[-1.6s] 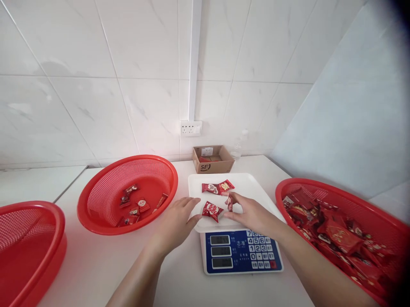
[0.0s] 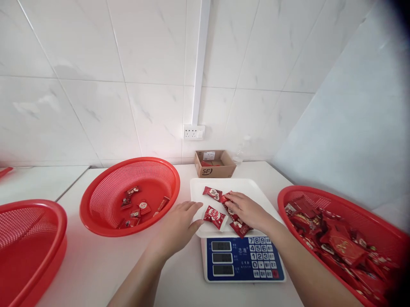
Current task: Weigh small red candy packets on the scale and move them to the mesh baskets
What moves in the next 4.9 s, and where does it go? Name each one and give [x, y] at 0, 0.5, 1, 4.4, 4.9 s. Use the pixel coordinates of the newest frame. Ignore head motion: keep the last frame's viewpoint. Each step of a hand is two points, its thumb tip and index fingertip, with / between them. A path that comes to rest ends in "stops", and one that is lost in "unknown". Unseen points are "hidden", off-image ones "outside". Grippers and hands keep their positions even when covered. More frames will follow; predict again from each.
right hand: [225, 201]/[223, 198] [210, 203]/[206, 195] [251, 229]/[247, 224] [350, 247]/[341, 245] [261, 212]/[250, 201]

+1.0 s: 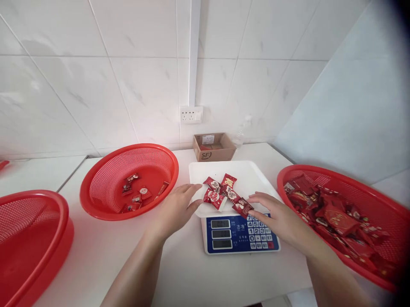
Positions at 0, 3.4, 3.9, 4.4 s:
right hand: [249, 208]/[245, 204] [345, 219]/[335, 217] [259, 191]/[249, 182] [307, 219]/[298, 215]

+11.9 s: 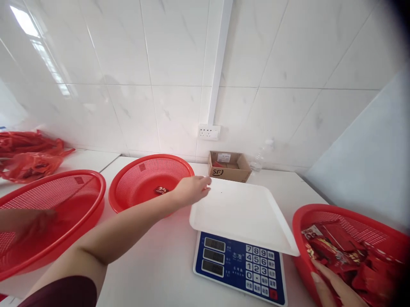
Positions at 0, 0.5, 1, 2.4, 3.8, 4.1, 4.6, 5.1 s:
larger red packet with yellow lettering: hidden hidden hidden hidden [222, 218] [220, 215] [214, 212] [218, 216]
left hand: [208, 187]/[208, 186] [178, 188]/[177, 187] [179, 192]/[172, 192] [200, 195]/[205, 193] [216, 234]/[226, 224] [214, 231]/[225, 210] [210, 203]/[213, 200] [207, 199]/[213, 204]

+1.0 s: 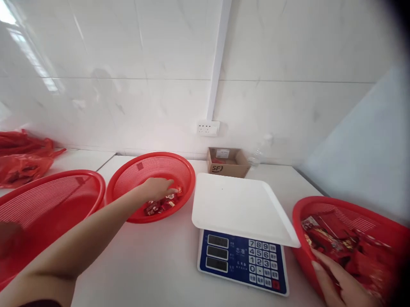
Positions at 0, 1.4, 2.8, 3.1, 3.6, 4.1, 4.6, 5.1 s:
larger red packet with yellow lettering: hidden hidden [224, 216] [222, 213] [217, 211] [221, 215] [217, 209] [218, 203]
left hand: [179, 191]/[172, 191] [201, 194]/[207, 191] [219, 232]/[229, 221] [217, 229]/[228, 207] [213, 202]/[215, 199] [209, 198]/[215, 203] [206, 200]/[211, 194] [214, 220]/[222, 211]

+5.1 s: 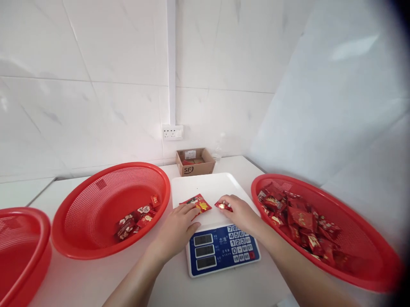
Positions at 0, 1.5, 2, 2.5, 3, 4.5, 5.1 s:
small red candy packet with pale print: [224, 206] [221, 214] stops
dark red candy packet with white label: hidden hidden hidden hidden hidden [209, 203] [200, 201]
left hand: [197, 222]/[203, 210] [196, 215]/[196, 204] [197, 216]/[198, 206] [197, 216]/[196, 205] [195, 216]/[197, 204] [200, 230]/[202, 219] unknown
right hand: [221, 208]/[217, 205] [298, 206]/[296, 205] [306, 253]/[297, 235] [314, 258]/[291, 231] [312, 234]/[301, 222] [225, 199]/[207, 194] [214, 199]/[207, 188]

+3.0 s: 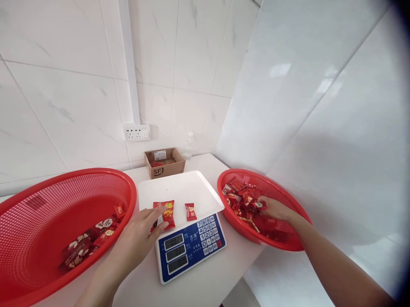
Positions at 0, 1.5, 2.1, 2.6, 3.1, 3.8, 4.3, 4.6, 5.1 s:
small orange-red candy packet: hidden [175, 216] [175, 216] [175, 216] [174, 216] [177, 218] [167, 225] [171, 228] [170, 247]
dark red candy packet with white label: hidden [178, 204] [169, 203] stops
flat red candy packet: hidden [177, 197] [175, 199] [171, 202] [166, 205] stops
left hand: [164, 220]/[166, 207] [170, 234]/[172, 222] unknown
right hand: [263, 215]/[255, 206] [194, 198]/[177, 196] [184, 199]/[177, 189] [187, 200]/[178, 199] [175, 218]/[171, 215] [181, 218]/[175, 217] [171, 224]/[167, 220] [174, 226]/[181, 232] [180, 238]/[192, 252]

